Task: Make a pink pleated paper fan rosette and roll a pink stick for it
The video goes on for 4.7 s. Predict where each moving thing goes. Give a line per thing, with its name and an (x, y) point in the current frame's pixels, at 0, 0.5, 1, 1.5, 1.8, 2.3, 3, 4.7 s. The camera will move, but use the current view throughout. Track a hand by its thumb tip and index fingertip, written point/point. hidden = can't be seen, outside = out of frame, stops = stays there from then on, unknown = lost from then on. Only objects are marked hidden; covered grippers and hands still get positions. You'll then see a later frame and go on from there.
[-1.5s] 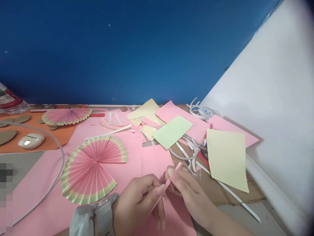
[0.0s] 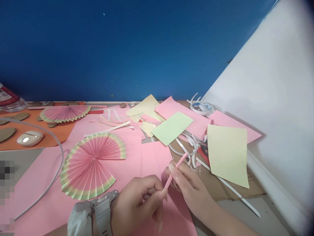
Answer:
thin pink paper stick: (168, 184) (171, 181) (180, 167) (191, 156) (195, 157) (191, 158) (189, 163) (177, 154)
left hand: (167, 187)/(162, 203) (167, 186)/(164, 203) (165, 182)/(162, 198) (165, 181)/(163, 195) (165, 182)/(162, 195) (164, 183)/(161, 199) (166, 188)/(162, 203) outside
right hand: (170, 164)/(179, 184) (165, 169)/(173, 188) (163, 171)/(170, 192) (166, 168)/(174, 189) (164, 172)/(172, 192) (163, 173)/(175, 195) (190, 149)/(191, 171) (173, 159)/(173, 163)

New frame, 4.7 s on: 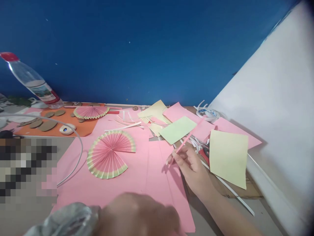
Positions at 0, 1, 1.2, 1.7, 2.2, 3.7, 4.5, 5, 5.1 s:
thin pink paper stick: (180, 149) (155, 160) (152, 161) (154, 159) (154, 158) (153, 162) stops
round pink pleated paper fan: (112, 151) (125, 155) (126, 157) (129, 156) (128, 157) (129, 162) stops
left hand: outside (129, 175)/(122, 151) (130, 179)/(126, 153) (134, 179)/(135, 155) (132, 182)/(134, 157) (135, 155)/(136, 163) (138, 158)/(136, 165) (137, 157)/(137, 165) (140, 158)/(138, 164)
right hand: (176, 152)/(176, 156) (178, 165)/(168, 169) (175, 167)/(166, 170) (163, 160)/(162, 165) (164, 158)/(164, 163) (159, 163)/(158, 167) (157, 164)/(158, 166) (157, 162)/(153, 162) (157, 162)/(154, 163)

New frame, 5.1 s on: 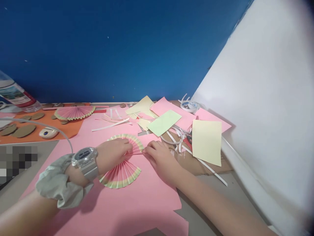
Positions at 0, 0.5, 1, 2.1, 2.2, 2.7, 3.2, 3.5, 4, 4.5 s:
thin pink paper stick: (142, 153) (137, 151) (137, 149) (134, 150) (134, 149) (134, 149) (134, 150) stops
left hand: (129, 153)/(128, 158) (132, 150)/(129, 153) (128, 148)/(124, 151) (129, 150)/(129, 153) (130, 150)/(130, 151) (127, 149)/(126, 153) (121, 150)/(118, 155) (116, 144)/(116, 147) (117, 147)/(114, 152) (118, 146)/(112, 152)
right hand: (146, 154)/(143, 155) (139, 150)/(141, 153) (140, 147)/(141, 150) (139, 150)/(137, 152) (139, 151)/(137, 152) (138, 151)/(137, 153) (139, 150)/(138, 153) stops

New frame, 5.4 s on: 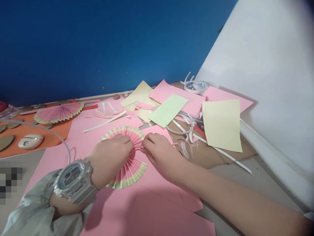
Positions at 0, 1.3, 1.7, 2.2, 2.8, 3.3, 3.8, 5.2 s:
right hand: (145, 149)/(146, 153) (148, 147)/(149, 150) stops

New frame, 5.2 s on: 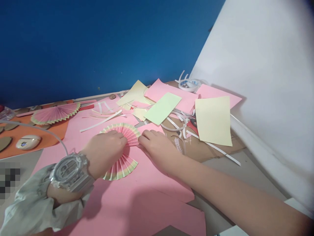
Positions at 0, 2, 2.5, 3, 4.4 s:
thin white tape roll: (172, 121) (172, 121) (172, 121) (172, 123) (142, 151)
left hand: (121, 146)/(119, 151) (110, 140)/(113, 141) (84, 135)/(90, 137) (88, 136)/(93, 139) (127, 158)/(137, 166)

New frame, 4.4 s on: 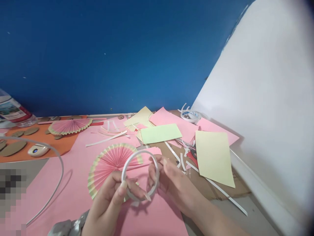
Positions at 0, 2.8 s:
right hand: (162, 158)/(153, 164) (149, 180)/(144, 162)

